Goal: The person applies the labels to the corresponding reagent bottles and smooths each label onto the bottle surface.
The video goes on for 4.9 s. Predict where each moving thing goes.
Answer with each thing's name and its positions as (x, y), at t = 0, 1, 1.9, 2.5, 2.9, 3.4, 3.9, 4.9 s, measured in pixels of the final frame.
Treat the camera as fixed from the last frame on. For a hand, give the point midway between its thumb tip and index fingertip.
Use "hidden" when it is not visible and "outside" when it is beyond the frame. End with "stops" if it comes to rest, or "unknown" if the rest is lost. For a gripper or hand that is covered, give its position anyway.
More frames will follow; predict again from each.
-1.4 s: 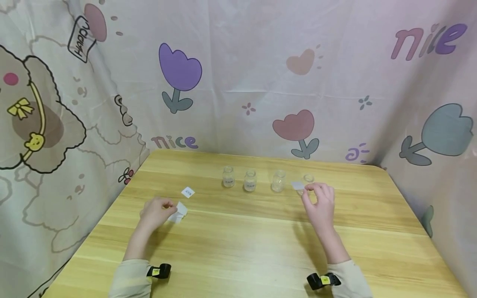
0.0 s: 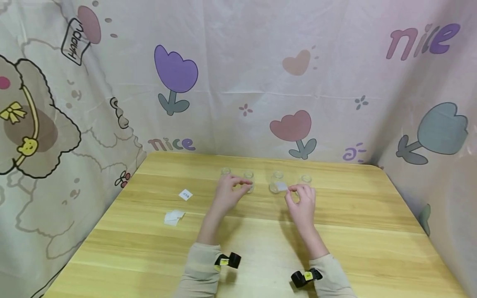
left hand: (247, 186) (275, 193) (268, 189) (269, 192) (269, 193) (269, 191) stops
right hand: (285, 193) (275, 197) (277, 190) stops

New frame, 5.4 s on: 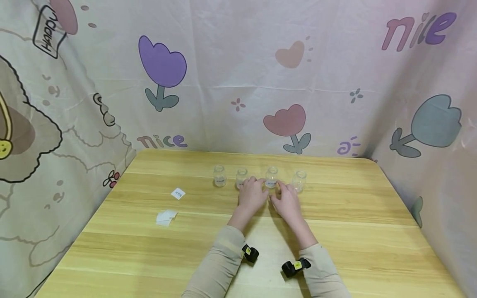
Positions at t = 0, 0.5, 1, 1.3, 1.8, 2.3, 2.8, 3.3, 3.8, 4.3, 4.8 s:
right hand: (271, 189) (274, 186) (275, 181) stops

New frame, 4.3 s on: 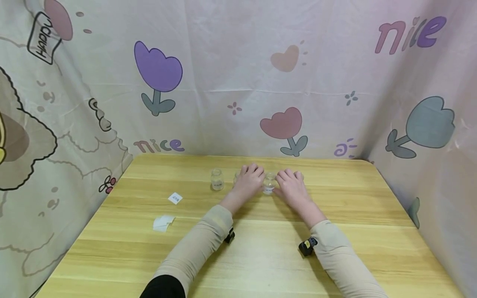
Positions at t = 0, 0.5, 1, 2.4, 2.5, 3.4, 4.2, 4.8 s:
left hand: (260, 183) (260, 183) (258, 183) (202, 184) (196, 185) (167, 191) (165, 197) (166, 197)
right hand: (271, 186) (270, 185) (270, 184) (235, 197) (230, 198) (189, 200) (173, 200) (170, 201)

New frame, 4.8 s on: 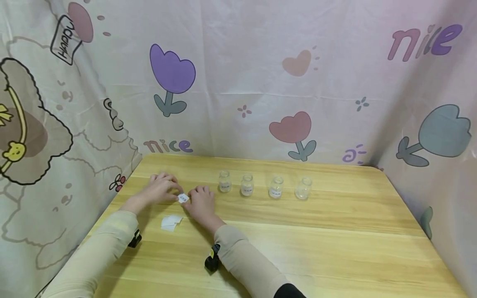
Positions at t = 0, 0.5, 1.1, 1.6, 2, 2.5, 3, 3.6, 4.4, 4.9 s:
white printed sticker label: (183, 199) (182, 198) (184, 200) (187, 198) (197, 198) (215, 193) (237, 190) (249, 194) (252, 196) (252, 197)
left hand: (174, 197) (174, 198) (174, 201) (178, 200) (187, 198) (207, 192) (228, 189) (239, 198) (246, 199) (248, 199)
right hand: (178, 201) (177, 202) (180, 203) (183, 201) (193, 200) (211, 196) (234, 194) (248, 199) stops

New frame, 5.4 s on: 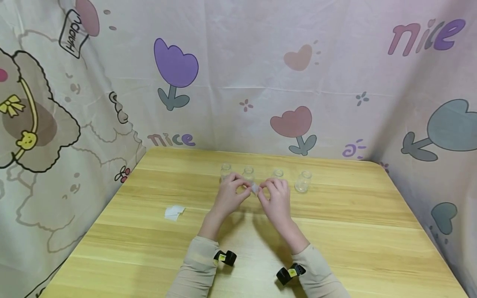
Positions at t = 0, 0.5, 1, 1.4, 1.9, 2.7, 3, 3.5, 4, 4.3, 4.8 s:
white printed sticker label: (256, 189) (257, 186) (264, 182) (267, 178) (279, 181) (295, 186) (297, 186) (301, 186) stops
white label backing paper: (253, 188) (250, 183) (243, 181) (221, 175) (186, 188) (176, 209) stops
left hand: (246, 189) (241, 186) (231, 182) (209, 178) (173, 190) (158, 211) (161, 208) (202, 193) (252, 196) (276, 194) (295, 190)
right hand: (255, 190) (261, 187) (267, 183) (270, 180) (283, 184) (300, 189) (302, 189) stops

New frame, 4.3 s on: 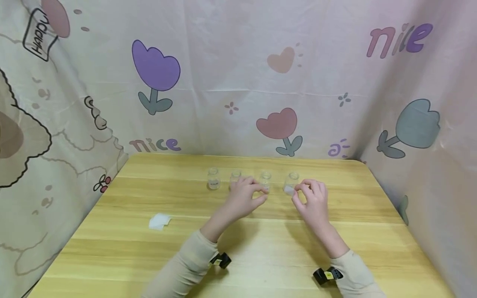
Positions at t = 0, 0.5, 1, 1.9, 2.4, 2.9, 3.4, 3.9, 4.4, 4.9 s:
left hand: (264, 197) (283, 192) (286, 193) (279, 186) (287, 185) (284, 191) stops

